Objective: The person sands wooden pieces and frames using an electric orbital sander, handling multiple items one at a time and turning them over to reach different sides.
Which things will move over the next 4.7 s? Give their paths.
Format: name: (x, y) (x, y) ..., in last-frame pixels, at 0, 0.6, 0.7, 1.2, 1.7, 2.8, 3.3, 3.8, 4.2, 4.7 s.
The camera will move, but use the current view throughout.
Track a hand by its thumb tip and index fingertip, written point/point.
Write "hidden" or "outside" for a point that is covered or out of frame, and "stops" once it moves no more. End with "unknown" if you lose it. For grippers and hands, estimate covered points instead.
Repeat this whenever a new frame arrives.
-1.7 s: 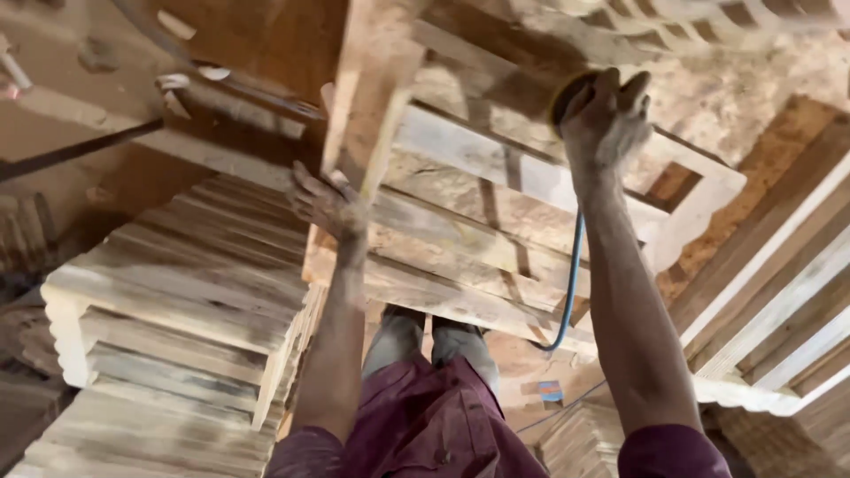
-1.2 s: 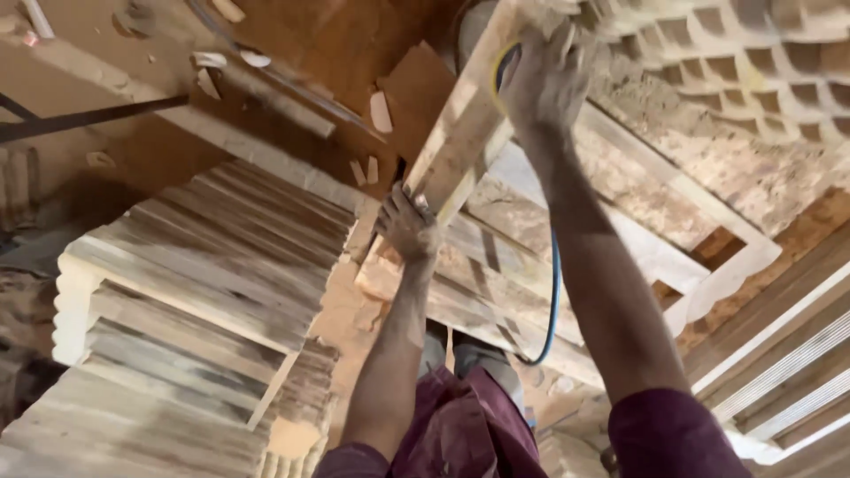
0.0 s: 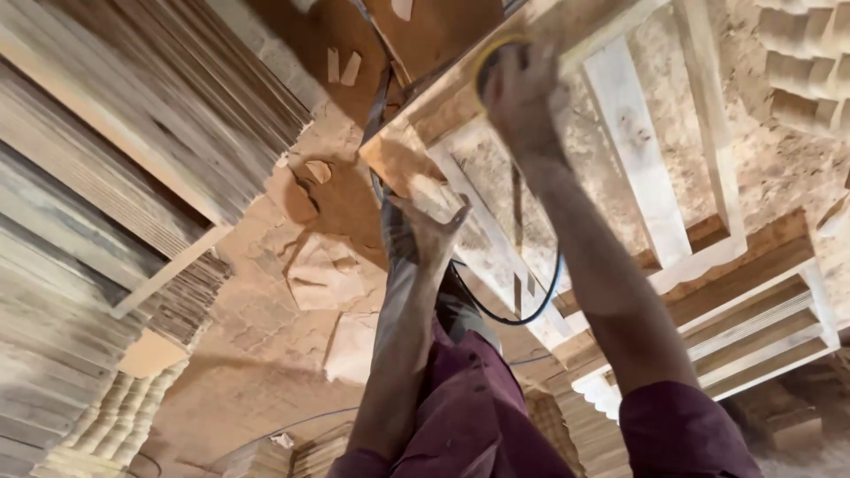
black and yellow orbital sander: (505, 73) (430, 115) (428, 130) (428, 162) (508, 249) (549, 283) (564, 331) (585, 244) (535, 97) (559, 195)
slatted wooden frame with scalloped edge: (604, 173) (600, 165) (596, 167) (592, 176) (604, 202) (587, 194) (579, 184) (594, 180) (594, 198) (573, 180)
left hand: (470, 207)/(390, 194) (472, 196)/(397, 180) (469, 195)/(396, 179) (371, 192)/(391, 180) (441, 148)/(393, 78) (465, 150)/(434, 90) (447, 134)/(421, 81) (458, 129)/(434, 85) (446, 122)/(427, 79) (438, 117)/(416, 71)
right hand: (500, 78)/(513, 60) (432, 129)/(444, 94) (422, 136)/(418, 117) (416, 171)/(422, 155) (503, 247)/(516, 238) (554, 284)/(559, 287) (576, 333)/(576, 337) (592, 245)/(594, 250) (531, 92)/(551, 74) (558, 190)/(569, 190)

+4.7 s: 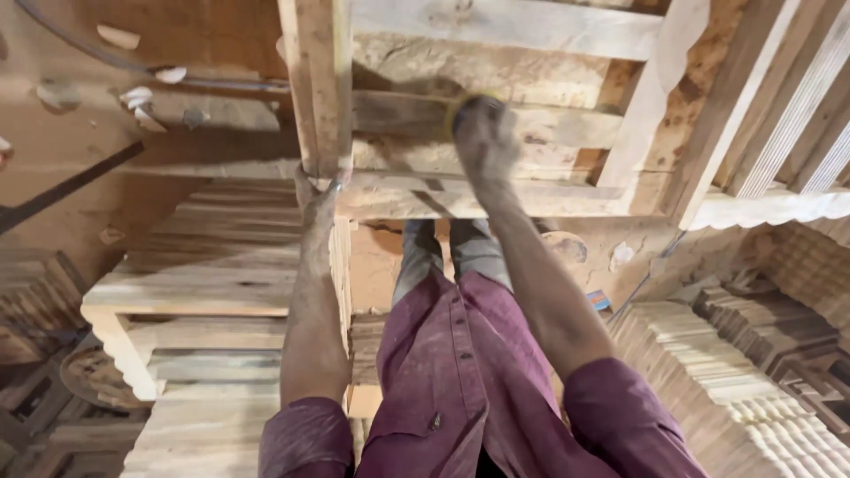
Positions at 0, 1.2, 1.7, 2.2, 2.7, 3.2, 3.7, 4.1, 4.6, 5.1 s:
black and yellow orbital sander: (478, 119) (509, 37) (360, 8) (436, 9) (631, 19) (469, 43) (500, 20) (687, 234) (621, 267) (581, 162)
slatted wooden frame with scalloped edge: (498, 77) (502, 86) (510, 93) (503, 84) (475, 84) (491, 74) (479, 65) (494, 89) (476, 68) (437, 91)
left hand: (345, 175)/(314, 159) (351, 185)/(308, 176) (352, 187)/(309, 179) (344, 183)/(295, 176) (330, 185)/(288, 176) (337, 177)/(293, 169) (434, 205)/(424, 172) (457, 235)/(459, 215) outside (450, 3)/outside
right hand: (473, 118)/(483, 106) (514, 18)/(528, 8) (347, 4)/outside outside (653, 1)/outside (445, 49)/(454, 25) (478, 29)/outside (673, 235)/(734, 249) (615, 266)/(662, 274) (569, 162)/(596, 147)

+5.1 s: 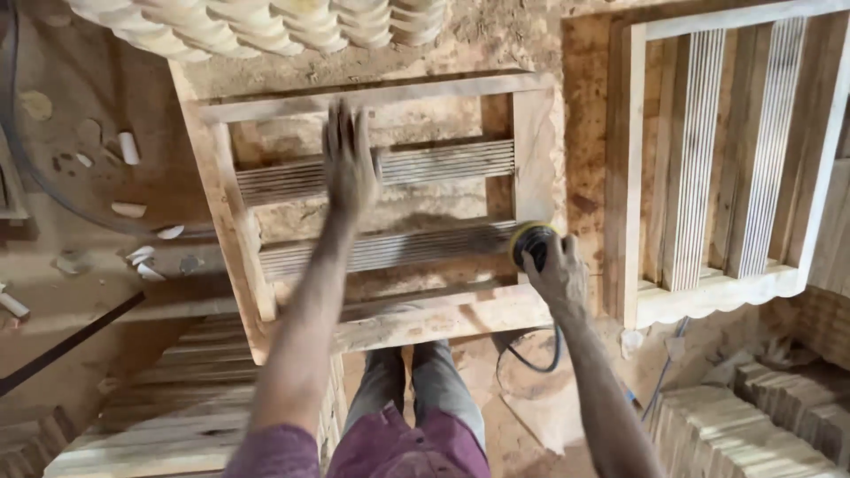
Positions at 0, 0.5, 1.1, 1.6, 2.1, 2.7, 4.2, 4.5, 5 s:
black and yellow orbital sander: (535, 248) (546, 47) (509, 91) (552, 55) (549, 165) (522, 123) (544, 216) (552, 196) (553, 257)
slatted wooden frame with scalloped edge: (388, 208) (386, 216) (388, 208) (387, 210) (380, 203) (378, 200) (385, 184) stops
left hand: (387, 142)/(359, 104) (407, 234)/(378, 203) (404, 228)/(381, 197) (405, 229)/(380, 198) (400, 220)/(378, 190) (402, 215)/(377, 184) (399, 204)/(375, 174) stops
right hand: (524, 250)/(547, 232) (545, 38)/(558, 29) (503, 82)/(506, 73) (550, 50)/(559, 38) (542, 162)/(550, 156) (511, 137)/(510, 124) (534, 224)/(539, 219) (549, 203)/(556, 196) (546, 264)/(550, 263)

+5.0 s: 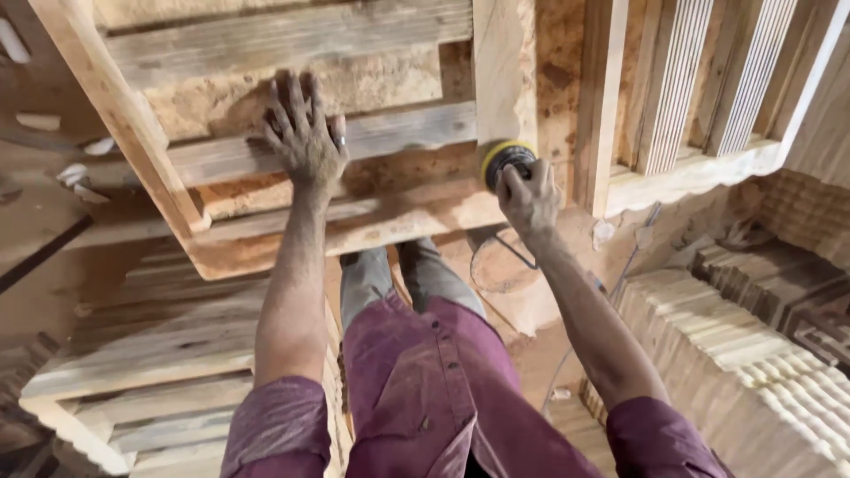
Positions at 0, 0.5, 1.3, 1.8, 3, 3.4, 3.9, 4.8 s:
black and yellow orbital sander: (510, 167) (508, 48) outside outside (467, 111) (482, 117) (504, 87) (496, 121)
slatted wooden frame with scalloped edge: (325, 93) (330, 98) (347, 81) (295, 67) (332, 120) (332, 81) stops
left hand: (341, 113)/(310, 76) (349, 120)/(320, 85) (294, 132)/(272, 119) (217, 143)/(171, 152) (205, 160)/(140, 162) outside outside (132, 20)/(133, 4)
right hand: (503, 175)/(507, 174) (509, 51)/(519, 30) outside outside (455, 126)/(487, 87) (461, 140)/(507, 106) (485, 106)/(538, 84) (484, 132)/(525, 116)

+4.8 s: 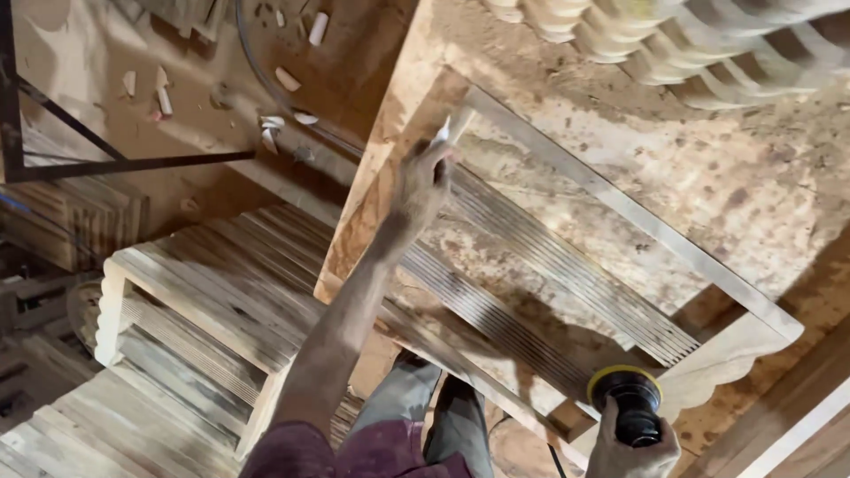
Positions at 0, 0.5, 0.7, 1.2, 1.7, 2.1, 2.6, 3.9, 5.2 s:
black and yellow orbital sander: (628, 402) (641, 398) (643, 398) (646, 402) (644, 404) (596, 241) (481, 76) (413, 170) (412, 314)
slatted wooden frame with scalloped edge: (545, 292) (545, 292) (545, 292) (545, 292) (545, 292) (515, 252) (518, 246) (512, 232) (512, 232)
small white glue bottle: (441, 137) (457, 125) (467, 128) (484, 132) (489, 126) (434, 141) (437, 155) (298, 189) (312, 318)
left hand: (447, 161)/(457, 158) (461, 146)/(464, 154) (465, 145)/(470, 155) (484, 155)/(486, 163) (485, 151)/(489, 158) (437, 167)/(442, 151) (448, 177)/(442, 157) (310, 191)/(282, 185) (318, 313)/(316, 310)
right hand: (610, 398)/(658, 426) (626, 397)/(679, 427) (627, 396)/(681, 428) (635, 398)/(690, 432) (633, 406)/(698, 431) (587, 248)/(645, 237) (475, 68)/(488, 53) (404, 177)/(417, 166) (404, 328)/(402, 321)

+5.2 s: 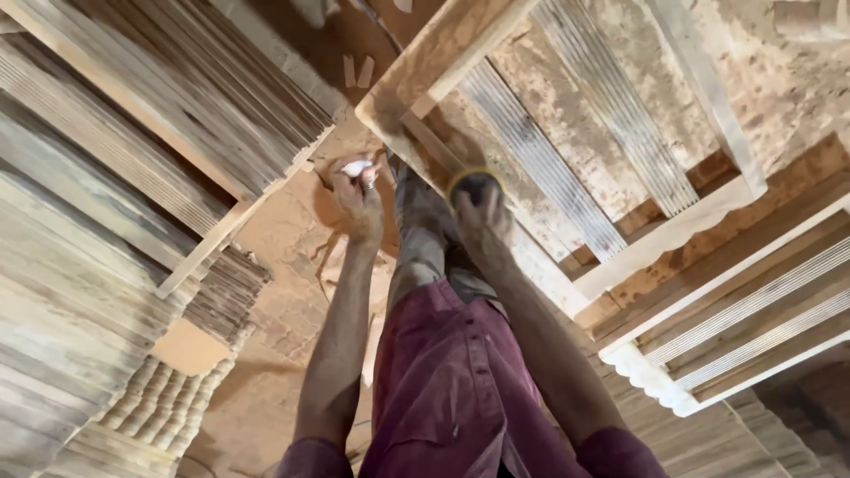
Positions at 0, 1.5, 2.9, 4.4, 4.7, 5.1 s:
black and yellow orbital sander: (475, 194) (590, 309) (576, 160) (584, 157) (570, 176) (554, 147)
slatted wooden frame with scalloped edge: (584, 133) (610, 171) (628, 201) (626, 196) (630, 200) (636, 174)
small white glue bottle: (356, 169) (545, 162) (521, 155) (497, 135) (455, 127) (504, 143)
left hand: (369, 164)/(361, 159) (545, 165)/(572, 143) (530, 159)/(531, 149) (508, 145)/(498, 140) (467, 132)/(460, 121) (515, 154)/(508, 147)
right hand: (460, 205)/(460, 198) (589, 307)/(593, 311) (562, 155)/(576, 139) (580, 154)/(599, 142) (563, 172)/(574, 166) (546, 132)/(558, 124)

